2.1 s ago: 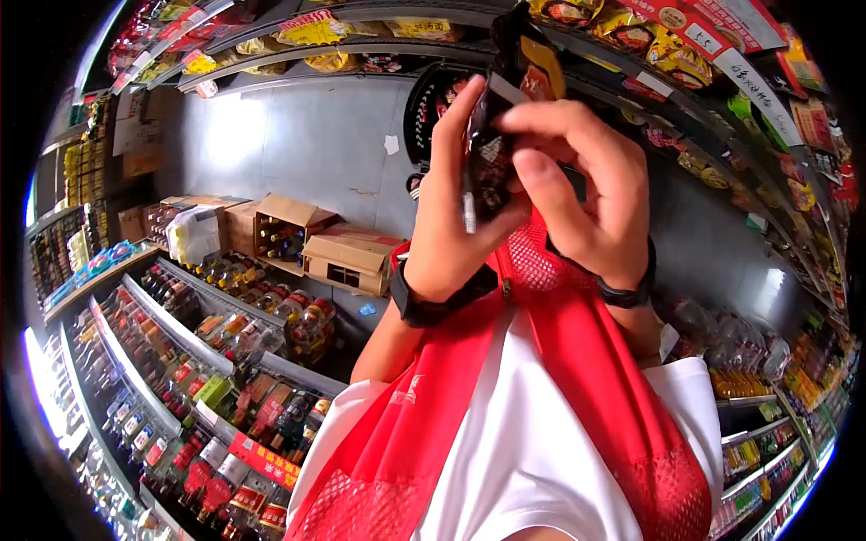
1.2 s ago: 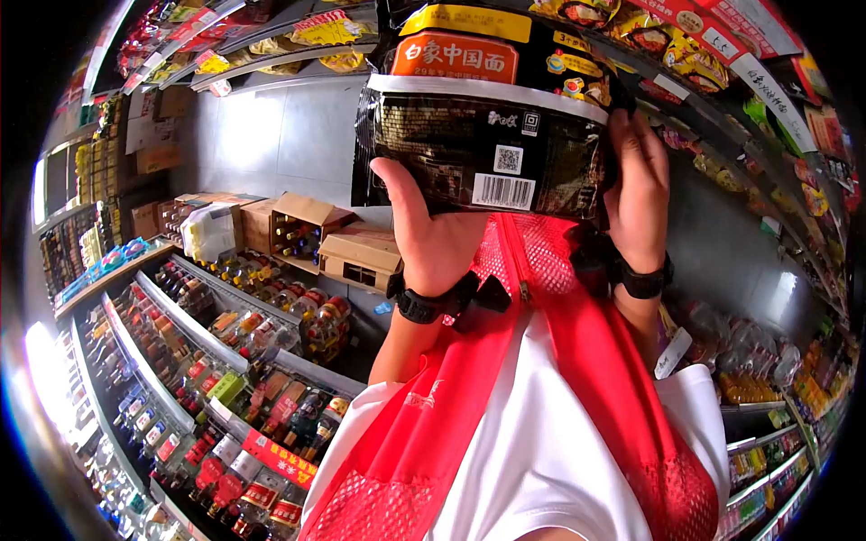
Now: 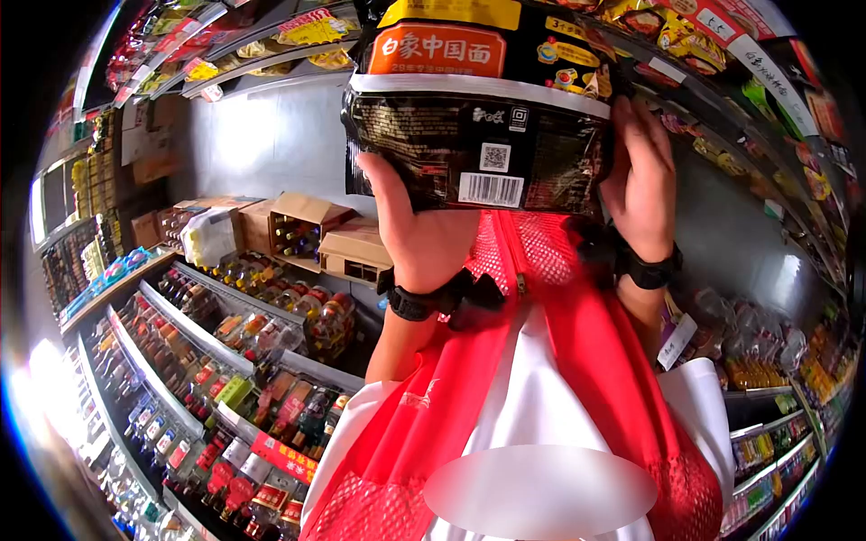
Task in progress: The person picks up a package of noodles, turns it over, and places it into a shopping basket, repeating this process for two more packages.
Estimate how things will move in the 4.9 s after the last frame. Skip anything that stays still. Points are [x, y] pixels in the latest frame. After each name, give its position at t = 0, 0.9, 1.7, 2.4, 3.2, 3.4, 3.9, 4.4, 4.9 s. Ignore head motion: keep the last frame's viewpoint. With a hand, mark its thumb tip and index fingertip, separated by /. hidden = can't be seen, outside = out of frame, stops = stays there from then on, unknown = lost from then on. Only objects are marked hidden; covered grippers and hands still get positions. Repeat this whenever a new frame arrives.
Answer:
black noodle packet: [480, 105] [473, 106] [554, 146] [466, 92] [444, 117] [444, 117] [444, 117] [444, 117] hidden
black noodle packet: hidden hidden hidden hidden outside outside outside outside [410, 97]
left hand: [360, 158]/[412, 100] [350, 154]/[408, 94] [412, 283]/[415, 276] [407, 348]/[417, 348] [401, 314]/[411, 315] [399, 297]/[409, 298] [375, 253]/[386, 252] [330, 123]/[340, 106] [371, 118]/[343, 84]
right hand: [614, 137]/[620, 92] [600, 127]/[601, 93] [559, 130]/[567, 134] [451, 110]/[449, 108] [439, 117]/[439, 116] [471, 2]/outside outside unknown

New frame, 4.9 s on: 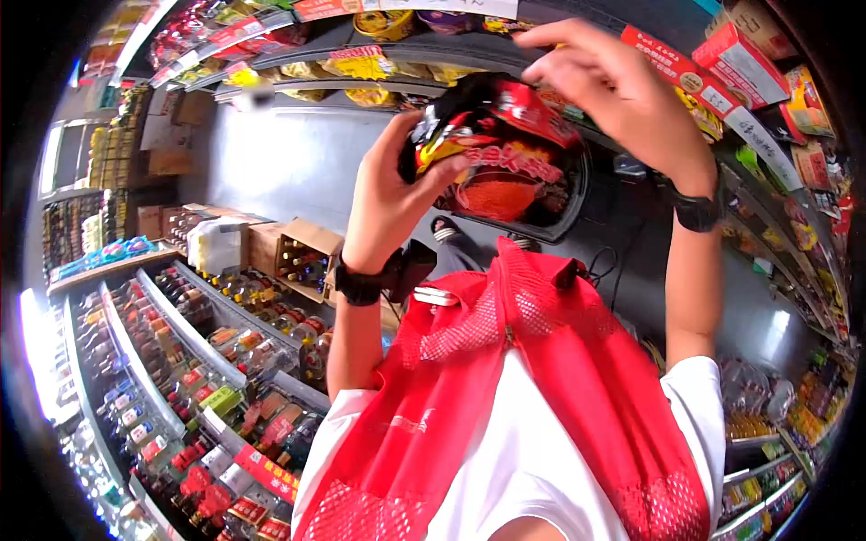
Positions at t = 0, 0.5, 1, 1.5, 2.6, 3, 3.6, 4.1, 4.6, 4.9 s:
black noodle packet: [492, 149] [497, 170] [553, 195] [491, 184] [474, 210] [406, 220] [400, 199] [444, 193] [404, 145] [400, 143]
left hand: [462, 158]/[439, 125] [438, 195]/[431, 168] [457, 177]/[478, 156] [438, 103]/[438, 124] [364, 117]/[384, 112] [392, 146]/[406, 152] [335, 105]/[354, 94] [372, 172]/[382, 183] [331, 142]/[341, 158] [339, 158]/[345, 160]
right hand: [554, 74]/[535, 51] [576, 151]/[574, 138] [639, 179]/[637, 191] [554, 207]/[562, 213] [532, 237]/[535, 226] [429, 235]/[449, 246] [484, 247]/[488, 243] [521, 233]/[518, 224] [435, 213]/[476, 179] [431, 208]/[467, 177]

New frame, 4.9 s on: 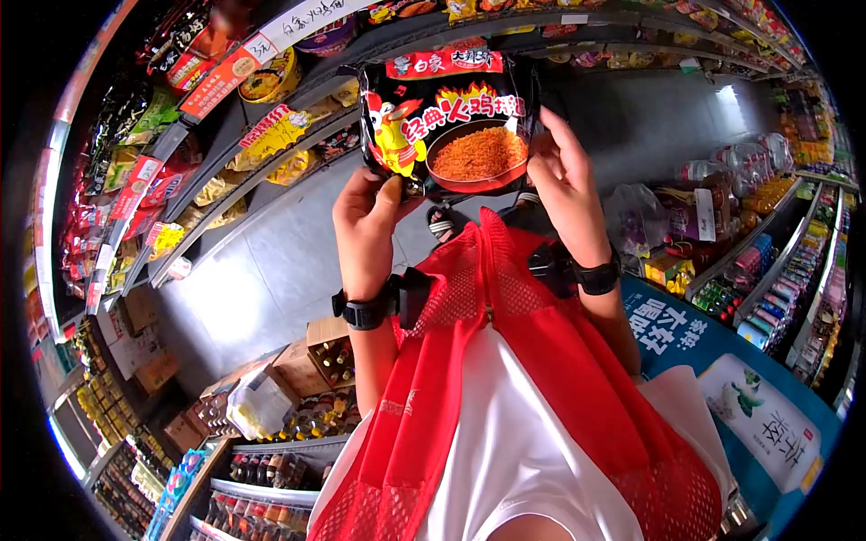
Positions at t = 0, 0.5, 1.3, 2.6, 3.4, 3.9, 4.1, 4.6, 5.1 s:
black noodle packet: [449, 122] [450, 126] [458, 149] [451, 155] [551, 159] [627, 187] [635, 171] [635, 121] [686, 85]
left hand: [392, 177]/[399, 177] [383, 185]/[391, 187] [424, 204]/[420, 155] [362, 212]/[404, 164] [444, 172]/[499, 145] [561, 165]/[592, 163] [568, 156]/[576, 146] [584, 114]/[591, 103] [670, 76]/[643, 70]
right hand: [527, 159]/[537, 112] [540, 149]/[538, 110] [584, 140]/[574, 95] [558, 147]/[542, 125] [646, 187]/[623, 167] [648, 256]/[679, 219] [699, 226]/[685, 206] [691, 179]/[686, 163] [729, 129]/[712, 122]

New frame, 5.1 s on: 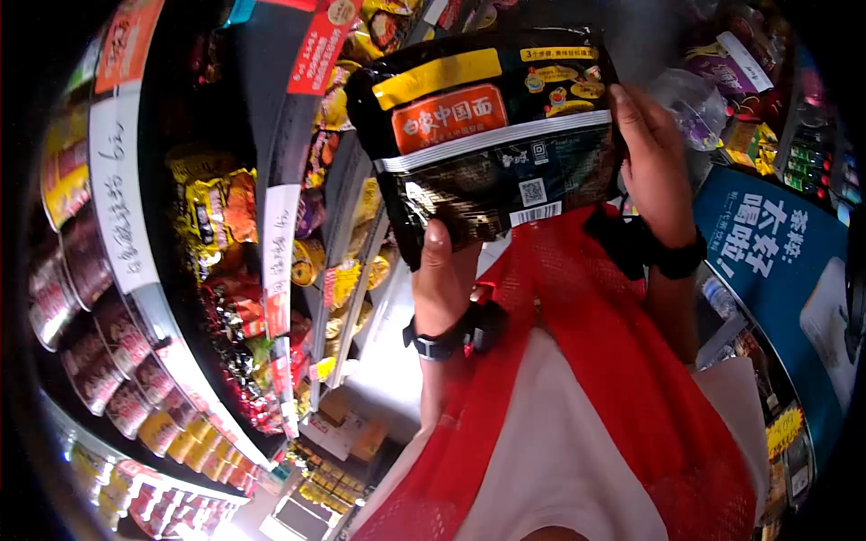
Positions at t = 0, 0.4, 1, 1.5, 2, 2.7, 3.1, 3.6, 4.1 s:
black noodle packet: [490, 138] [531, 58] [518, 40] [486, 73] [480, 89] [444, 144] [488, 103] [512, 142] [520, 151]
left hand: [426, 229]/[442, 169] [426, 109]/[459, 74] [421, 87]/[465, 43] [415, 152]/[459, 91] [432, 147]/[431, 130] [414, 203]/[418, 195] [415, 261]/[420, 249] [495, 364]/[499, 358] [472, 338]/[478, 331]
right hand: [620, 104]/[602, 88] [650, 20]/[640, 23] [617, 6]/outside [592, 54]/outside [563, 42]/outside [499, 99]/[489, 77] [503, 99]/[503, 78] [510, 142]/[504, 133] [341, 172]/[339, 173]

